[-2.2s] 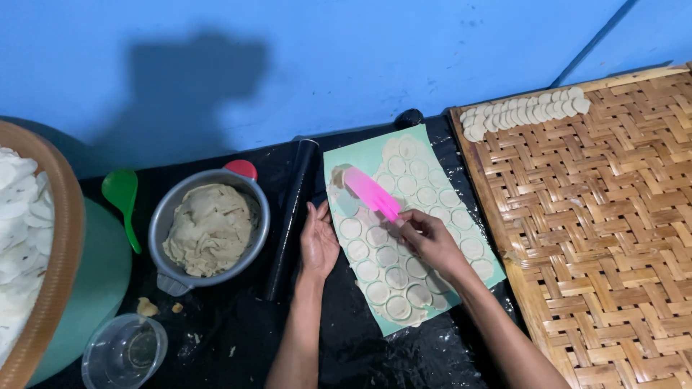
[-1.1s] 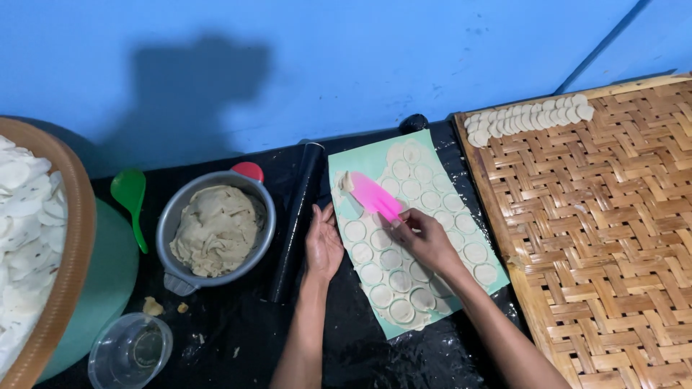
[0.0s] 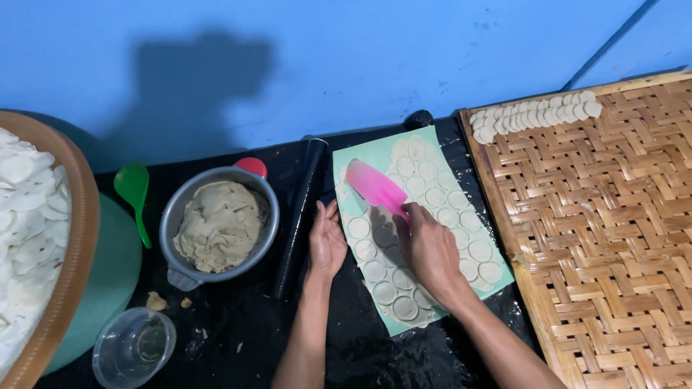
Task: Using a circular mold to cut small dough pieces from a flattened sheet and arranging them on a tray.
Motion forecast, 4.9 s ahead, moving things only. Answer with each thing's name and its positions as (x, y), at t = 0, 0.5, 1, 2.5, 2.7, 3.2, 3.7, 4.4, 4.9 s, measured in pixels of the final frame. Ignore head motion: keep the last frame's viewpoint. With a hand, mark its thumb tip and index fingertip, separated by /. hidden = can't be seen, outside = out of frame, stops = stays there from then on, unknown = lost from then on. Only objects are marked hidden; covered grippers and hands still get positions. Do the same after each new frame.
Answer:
pink plastic spatula: (379, 189) (379, 215) (412, 190) (433, 205) (430, 204) (426, 199) (531, 161) (541, 160) (427, 222)
crumpled dough scrap: (348, 176) (347, 191) (359, 189) stops
round dough piece: (395, 186) (395, 186) (395, 186) (395, 186) (395, 186) (395, 180) (508, 134) (504, 141) (504, 141)
right hand: (397, 219)/(405, 209) (401, 241)/(407, 236) (432, 222)/(437, 217) (452, 233)/(460, 227) (446, 229)/(453, 223) (448, 231)/(445, 232) (537, 189)/(543, 192) (546, 191)/(559, 191) (458, 251)/(460, 239)

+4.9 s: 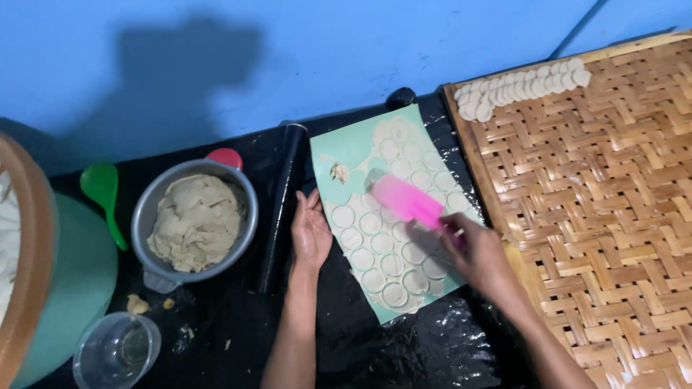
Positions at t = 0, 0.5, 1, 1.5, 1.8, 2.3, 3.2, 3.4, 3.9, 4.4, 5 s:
pink plastic spatula: (410, 203) (385, 219) (379, 220) (406, 197) (511, 139) (529, 131) (434, 196) (434, 196) (433, 201) (426, 198) (426, 184)
round dough piece: (343, 216) (343, 216) (343, 216) (370, 180) (482, 115) (494, 109) stops
round dough piece: (402, 169) (402, 169) (402, 169) (402, 169) (402, 169) (402, 169) (402, 169) (402, 169) (401, 181) (395, 186) (395, 165)
right hand: (442, 231)/(444, 218) (417, 252)/(419, 236) (406, 246)/(409, 237) (433, 230)/(429, 226) (518, 173)/(527, 170) (535, 156)/(545, 157) (456, 227)/(466, 219) (455, 227)/(464, 220) (456, 228)/(463, 220) (449, 225)/(456, 218) (451, 217)/(447, 217)

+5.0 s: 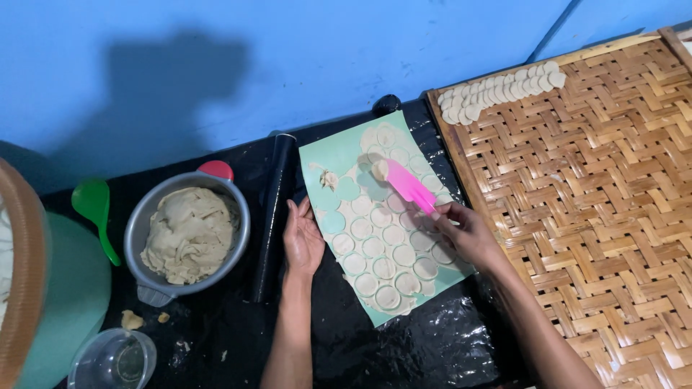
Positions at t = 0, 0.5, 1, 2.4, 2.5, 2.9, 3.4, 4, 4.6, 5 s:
pink plastic spatula: (411, 187) (495, 150) (508, 135) (416, 202) (410, 201) (412, 204) (402, 190) (413, 197) (401, 201) (409, 191)
round dough piece: (379, 170) (468, 126) (482, 109) stops
round dough piece: hidden hidden hidden hidden hidden hidden hidden hidden (370, 194) (378, 174)
left hand: (287, 201)/(321, 188) (290, 205)/(320, 193) (288, 201)/(314, 194) (317, 166)/(319, 163) stops
right hand: (436, 218)/(433, 218) (504, 180)/(509, 179) (516, 159)/(526, 155) (437, 231)/(446, 221) (432, 231)/(441, 222) (434, 230)/(440, 221) (429, 216)/(432, 205) (433, 225)/(442, 214) (427, 223)/(431, 214) (430, 217)/(430, 218)

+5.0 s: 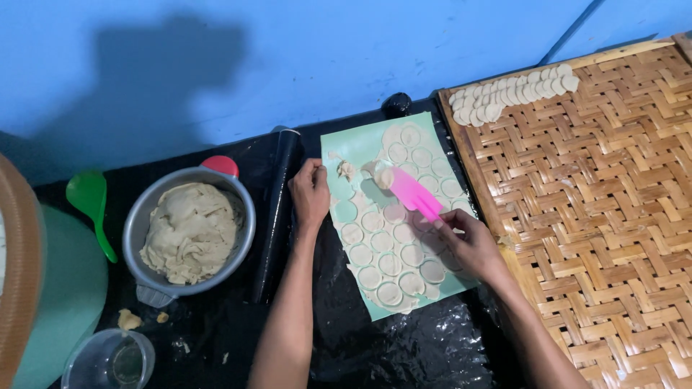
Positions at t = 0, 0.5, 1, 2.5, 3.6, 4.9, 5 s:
pink plastic spatula: (415, 196) (502, 159) (535, 134) (457, 213) (445, 214) (544, 128) (548, 131)
round dough piece: (384, 177) (474, 133) (510, 112) stops
round dough piece: (414, 203) (414, 203) (414, 203) (414, 203) (412, 201) (520, 108) (519, 112)
right hand: (437, 224)/(436, 224) (512, 190)/(520, 188) (541, 159)/(553, 156) (482, 248)/(490, 235) (467, 243)/(473, 241) (548, 155)/(559, 156) (552, 158)/(564, 155)

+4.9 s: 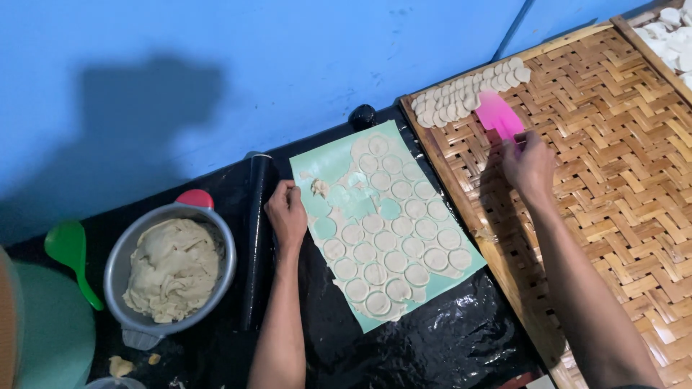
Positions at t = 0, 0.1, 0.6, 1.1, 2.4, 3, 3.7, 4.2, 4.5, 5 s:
pink plastic spatula: (500, 117) (504, 119) (458, 158) (443, 197) (508, 125) (513, 115) (419, 186) (414, 188) (409, 188) (452, 159)
round dough piece: (401, 189) (401, 189) (401, 189) (401, 189) (478, 104) stops
round dough piece: (381, 180) (381, 180) (381, 180) (381, 180) (381, 180) (381, 180) (381, 180) (381, 180) (378, 179) (421, 141)
right hand: (507, 142)/(518, 141) (511, 144)/(523, 140) (479, 186)/(486, 182) (462, 222)/(474, 216) (513, 156)/(520, 154) (522, 141)/(533, 135) (439, 209)/(449, 204) (441, 207)/(443, 206) (429, 213)/(436, 207) (470, 189)/(472, 186)

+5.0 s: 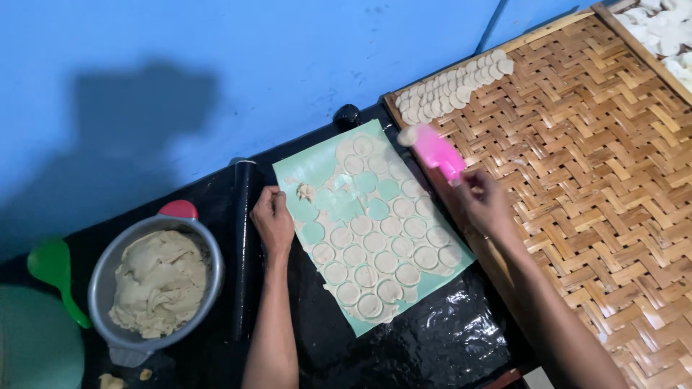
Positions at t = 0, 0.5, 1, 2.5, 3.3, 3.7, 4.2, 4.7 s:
pink plastic spatula: (439, 153) (499, 104) (510, 104) (439, 195) (510, 104) (508, 105) (479, 130) (409, 169)
round dough piece: (408, 136) (473, 85) (470, 92) stops
round dough piece: (412, 188) (412, 188) (412, 188) (412, 188) (485, 83) (480, 87) stops
right hand: (458, 182)/(460, 179) (505, 131)/(516, 129) (517, 133)/(531, 125) (458, 218)/(467, 210) (517, 131)/(525, 130) (514, 130)/(525, 125) (498, 157)/(503, 154) (427, 190)/(437, 183)

